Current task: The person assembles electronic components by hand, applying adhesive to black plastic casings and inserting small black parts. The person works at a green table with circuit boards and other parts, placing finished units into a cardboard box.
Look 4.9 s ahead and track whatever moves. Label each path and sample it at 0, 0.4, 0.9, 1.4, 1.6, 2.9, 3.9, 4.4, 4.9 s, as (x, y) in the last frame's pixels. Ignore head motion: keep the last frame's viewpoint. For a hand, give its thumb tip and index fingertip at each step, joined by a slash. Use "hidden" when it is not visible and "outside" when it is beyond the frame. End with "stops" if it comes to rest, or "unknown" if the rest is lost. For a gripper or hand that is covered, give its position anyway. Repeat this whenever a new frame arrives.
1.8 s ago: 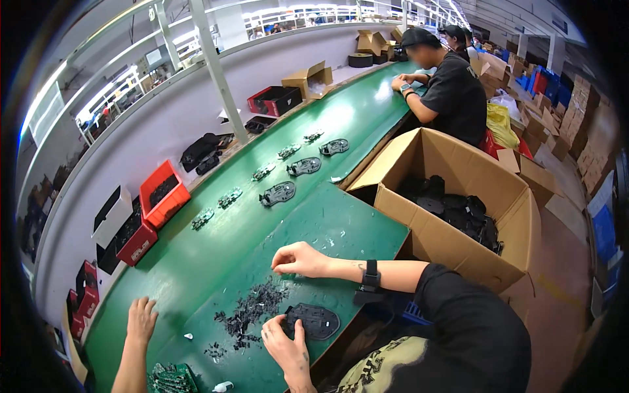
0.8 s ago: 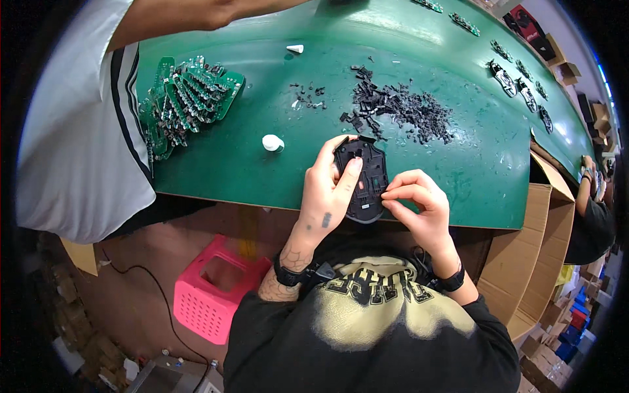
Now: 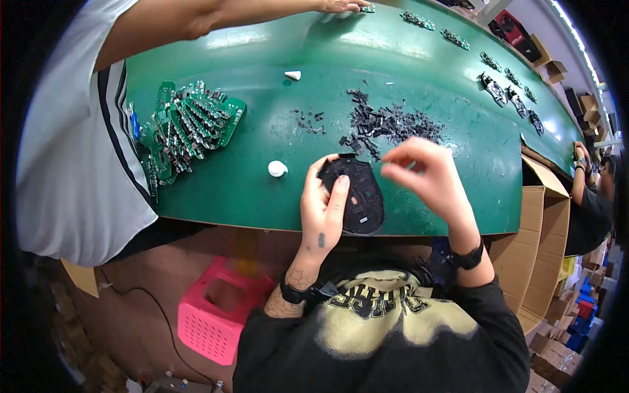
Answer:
black plastic mouse base: (354, 195) (354, 188) (355, 188) (356, 188) (361, 187) (447, 184) (462, 186) (458, 188) (458, 189)
tiny black plastic part: hidden hidden hidden (381, 146) (393, 156) (453, 165) hidden hidden hidden
left hand: (344, 178)/(335, 155) (345, 181)/(328, 156) (343, 183)/(325, 155) (343, 183)/(323, 154) (347, 183)/(327, 155) (414, 184)/(400, 156) (424, 186)/(414, 159) stops
right hand: (388, 170)/(390, 162) (379, 148)/(381, 144) (376, 159)/(372, 148) (390, 153)/(384, 141) (398, 159)/(393, 153) (455, 170)/(455, 165) (449, 191)/(446, 177) (446, 186)/(446, 175) (443, 186)/(449, 176)

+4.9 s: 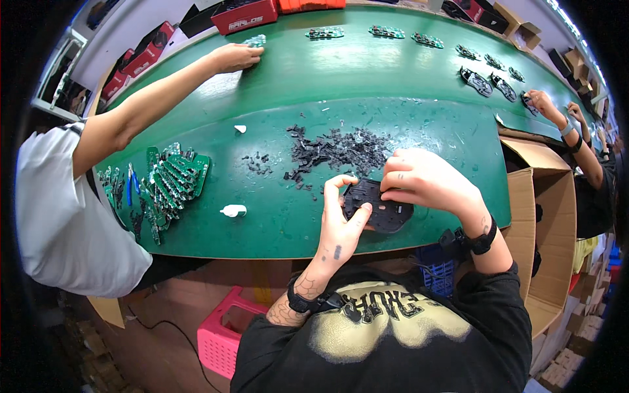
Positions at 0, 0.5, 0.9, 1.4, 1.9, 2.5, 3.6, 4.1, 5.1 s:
black plastic mouse base: (377, 205) (378, 201) (384, 172) (428, 71) (445, 66) (471, 73) stops
left hand: (368, 205)/(353, 179) (369, 205)/(351, 180) (366, 204)/(341, 167) (308, 237)/(288, 206) (374, 244)/(371, 201) (356, 198)/(327, 160) (396, 225)/(392, 193) (374, 226)/(376, 201) (459, 200)/(438, 154)
right hand: (390, 200)/(394, 189) (383, 193)/(382, 177) (387, 159)/(382, 154) (432, 67)/(440, 66) (439, 91)/(445, 82) (535, 226)/(535, 234) (500, 193)/(503, 192) (506, 214)/(506, 204) (471, 199)/(475, 171)

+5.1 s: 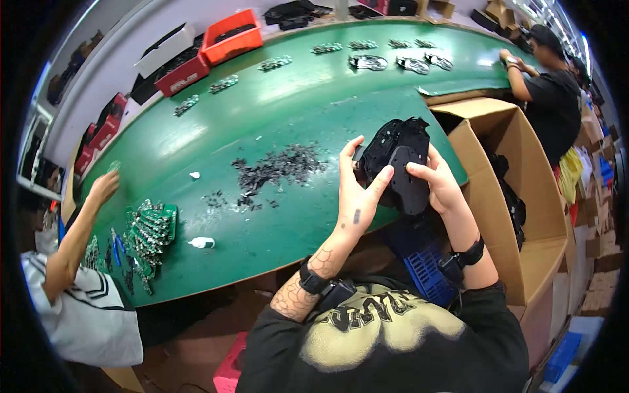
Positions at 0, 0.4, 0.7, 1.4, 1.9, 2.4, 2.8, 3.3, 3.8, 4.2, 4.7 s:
black plastic mouse base: hidden (333, 163) (275, 257) (259, 249) (260, 248) (253, 250) stops
black plastic mouse base: hidden hidden hidden hidden (299, 266) (308, 238) (295, 240) stops
black plastic mouse base: hidden hidden hidden hidden hidden (357, 212) (337, 212) (337, 203) (334, 207) stops
black plastic mouse base: hidden hidden hidden hidden hidden hidden hidden (376, 176) (371, 188) stops
black plastic mouse base: (408, 180) (410, 144) (411, 137) (378, 226) (390, 265) (385, 206) (391, 200) (402, 204) (442, 168) (443, 146) (465, 179)
left hand: (393, 171)/(362, 141) (336, 173)/(308, 146) (282, 260)/(276, 257) (292, 244)/(269, 219) (293, 292)/(292, 283) (315, 270)/(302, 240) (331, 236)/(327, 217) (355, 237)/(354, 216) (379, 229)/(378, 206) (404, 222)/(417, 198) (432, 197)/(419, 167)
right hand: (409, 168)/(406, 143) (412, 131)/(409, 120) (414, 126)/(412, 120) (376, 219)/(351, 197) (382, 247)/(360, 232) (385, 188)/(374, 173) (397, 181)/(385, 168) (398, 186)/(393, 162) (449, 150)/(441, 135) (458, 133)/(460, 120) (474, 198)/(478, 203)

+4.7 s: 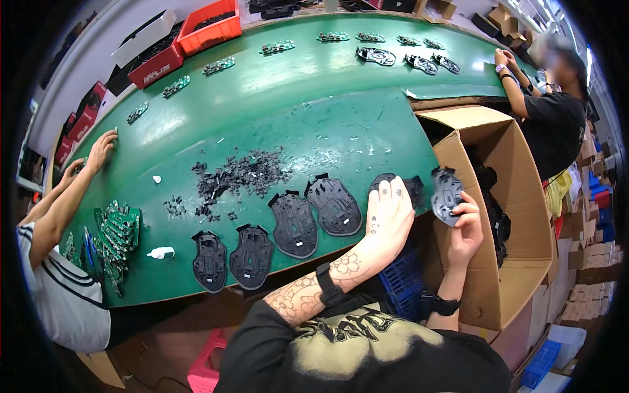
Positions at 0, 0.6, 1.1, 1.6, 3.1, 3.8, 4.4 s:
black plastic mouse base: (393, 194) (373, 189) stops
black plastic mouse base: (446, 196) (409, 175) (408, 180) stops
small white glue bottle: (161, 253) (161, 253) (171, 246) (245, 260) (251, 283) (292, 284) (290, 282)
left hand: (407, 211)/(395, 178) (370, 245)/(384, 220) (176, 250)/(168, 246) (223, 287)/(203, 273) (231, 292)/(223, 287) (264, 294)/(263, 281) (263, 290)/(261, 280)
right hand: (454, 217)/(458, 224) (422, 194)/(420, 200) (227, 263)/(220, 254) (230, 268)/(231, 251) (240, 288)/(228, 276) (280, 287)/(266, 276) (277, 284)/(267, 273)

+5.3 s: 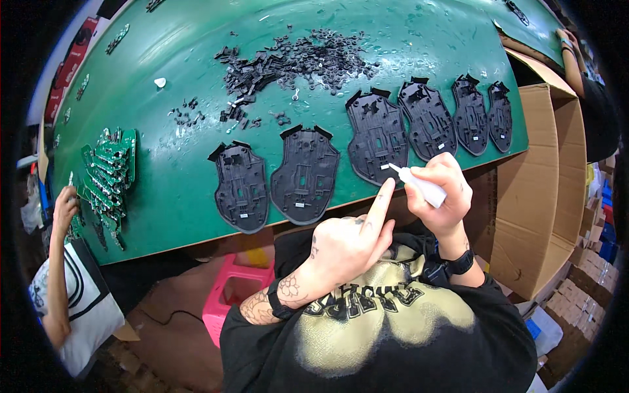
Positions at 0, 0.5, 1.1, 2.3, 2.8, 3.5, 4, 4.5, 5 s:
black plastic mouse base: (377, 138) (377, 138) (377, 138) (377, 138) (377, 138) (377, 138) (364, 140) (227, 156) (145, 243)
small white glue bottle: (422, 186) (476, 184) (469, 166) (494, 163) (507, 166) (515, 163) (528, 156) (516, 93) (162, 112)
left hand: (389, 225)/(388, 179) (400, 230)/(412, 183) (431, 213)/(439, 159) (462, 204)/(470, 152) (462, 204)/(471, 149) (456, 203)/(468, 148) (413, 118)/(407, 85) (224, 131)/(321, 51) (141, 215)/(196, 129)
right hand: (405, 185)/(414, 169) (458, 173)/(471, 165) (451, 164)/(463, 152) (480, 163)/(491, 149) (493, 163)/(506, 153) (504, 159)/(513, 152) (526, 164)/(529, 145) (505, 102)/(510, 73) (190, 117)/(184, 99)

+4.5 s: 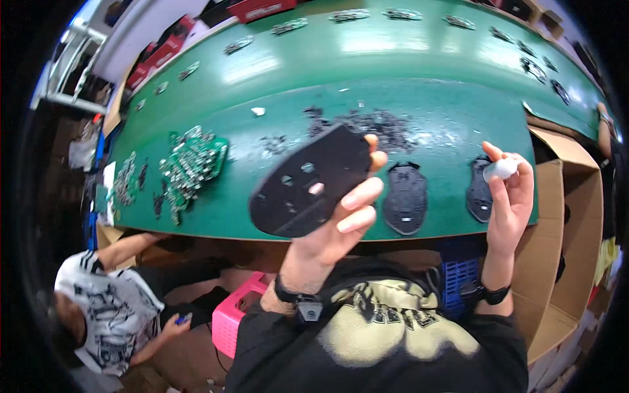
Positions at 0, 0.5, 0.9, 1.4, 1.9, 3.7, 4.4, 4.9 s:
black plastic mouse base: (311, 182) (238, 212) (225, 220) (261, 227) (278, 210) (287, 198) stops
small white glue bottle: (501, 169) (268, 140) (248, 163) stops
left hand: (316, 169)/(371, 137) (247, 195)/(300, 163) (231, 199)/(261, 170) (240, 214)/(245, 188) (267, 208)/(262, 178) (277, 192)/(271, 168) (278, 193)/(268, 170) (271, 194)/(257, 170)
right hand: (496, 177)/(505, 153) (281, 150)/(279, 136) (263, 170)/(252, 155) (336, 86)/(333, 80) (336, 94)/(337, 91) (325, 216)/(313, 206) (325, 101)/(342, 99) (332, 117)/(337, 113)

